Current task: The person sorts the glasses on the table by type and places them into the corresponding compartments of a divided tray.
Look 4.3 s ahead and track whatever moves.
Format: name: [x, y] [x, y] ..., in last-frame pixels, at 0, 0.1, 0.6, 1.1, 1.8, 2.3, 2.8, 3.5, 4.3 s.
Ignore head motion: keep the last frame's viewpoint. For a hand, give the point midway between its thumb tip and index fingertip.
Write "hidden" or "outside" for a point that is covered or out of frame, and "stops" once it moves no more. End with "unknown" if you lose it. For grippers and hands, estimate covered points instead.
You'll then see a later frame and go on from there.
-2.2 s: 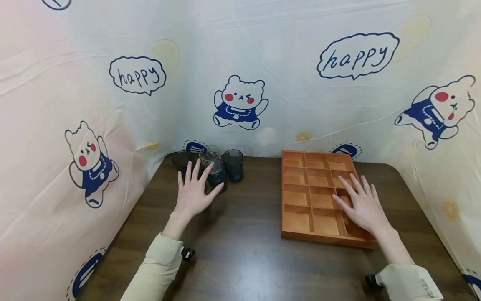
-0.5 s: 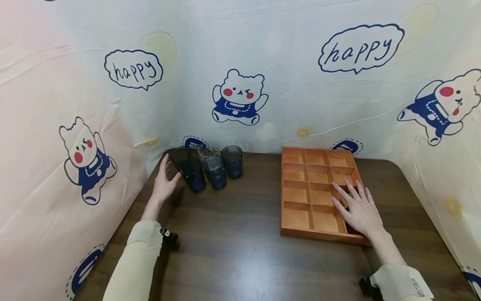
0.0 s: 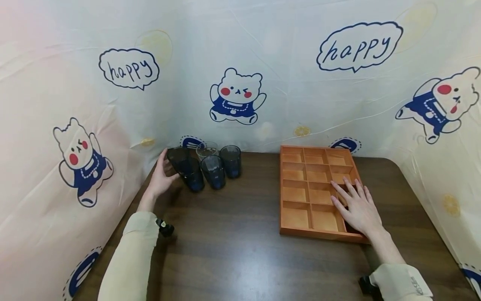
smoky gray glass tumbler: [180, 159] [180, 159] [179, 159] [178, 159] [167, 157] [166, 150] [170, 142] [180, 135] [193, 137]
left hand: [165, 160] [165, 158] [168, 157] [167, 158] [158, 152] [156, 143] [160, 135] [170, 128] [184, 129]

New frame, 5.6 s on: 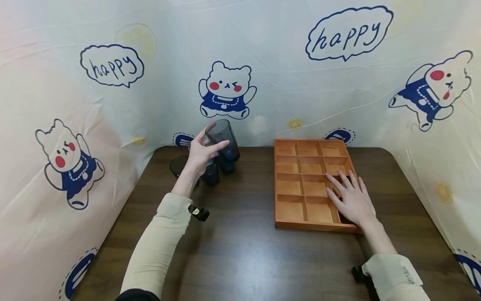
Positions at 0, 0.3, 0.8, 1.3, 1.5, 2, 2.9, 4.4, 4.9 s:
smoky gray glass tumbler: [223, 140] [232, 141] [247, 146] [257, 150] [259, 151] [263, 150] [273, 143] [282, 136] [284, 139]
left hand: [214, 131] [223, 132] [239, 137] [249, 144] [251, 145] [255, 144] [264, 135] [274, 131] [277, 136]

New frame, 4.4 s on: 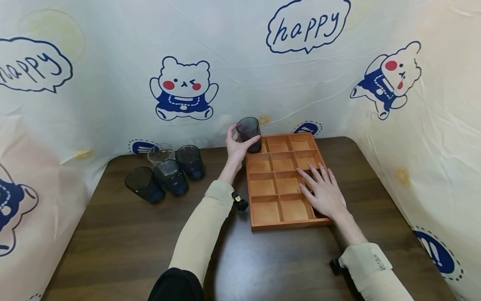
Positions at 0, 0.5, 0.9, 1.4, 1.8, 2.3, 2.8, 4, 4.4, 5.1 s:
left hand: [242, 130] [245, 134] [245, 135] [250, 136] [247, 139] [242, 135] [227, 132] [194, 139] [187, 141] [158, 145]

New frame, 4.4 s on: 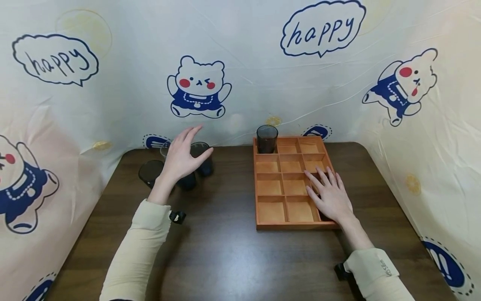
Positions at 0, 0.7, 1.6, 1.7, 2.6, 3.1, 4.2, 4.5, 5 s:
left hand: [199, 137] [172, 141] [149, 153] [147, 154] [143, 165] [146, 171] [145, 172] stops

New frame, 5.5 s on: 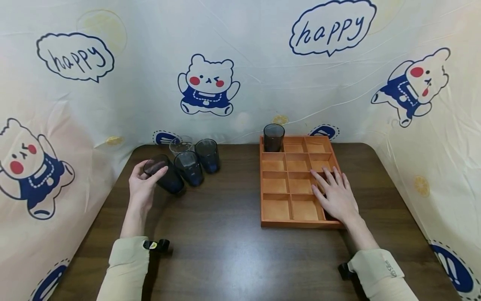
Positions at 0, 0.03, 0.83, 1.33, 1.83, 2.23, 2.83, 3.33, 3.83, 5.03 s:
smoky gray glass tumbler: [165, 175] [164, 175] [164, 175] [167, 178] [171, 181] [182, 181] [200, 179] [215, 175] [222, 171] [238, 160]
left hand: [151, 165] [151, 165] [151, 164] [156, 167] [163, 171] [174, 171] [192, 168] [205, 164] [212, 160] [227, 149]

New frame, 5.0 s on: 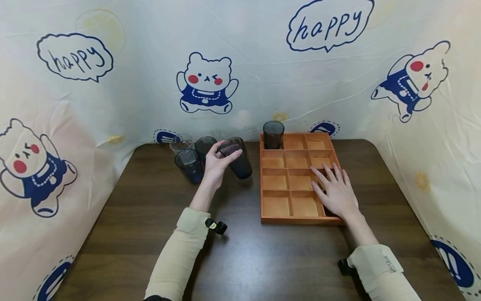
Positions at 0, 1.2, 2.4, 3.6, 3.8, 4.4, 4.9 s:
smoky gray glass tumbler: [237, 158] [252, 152] [271, 147] [284, 153] [284, 153] [283, 152] [278, 149]
left hand: [226, 147] [241, 139] [270, 143] [282, 150] [282, 150] [280, 147] [274, 144]

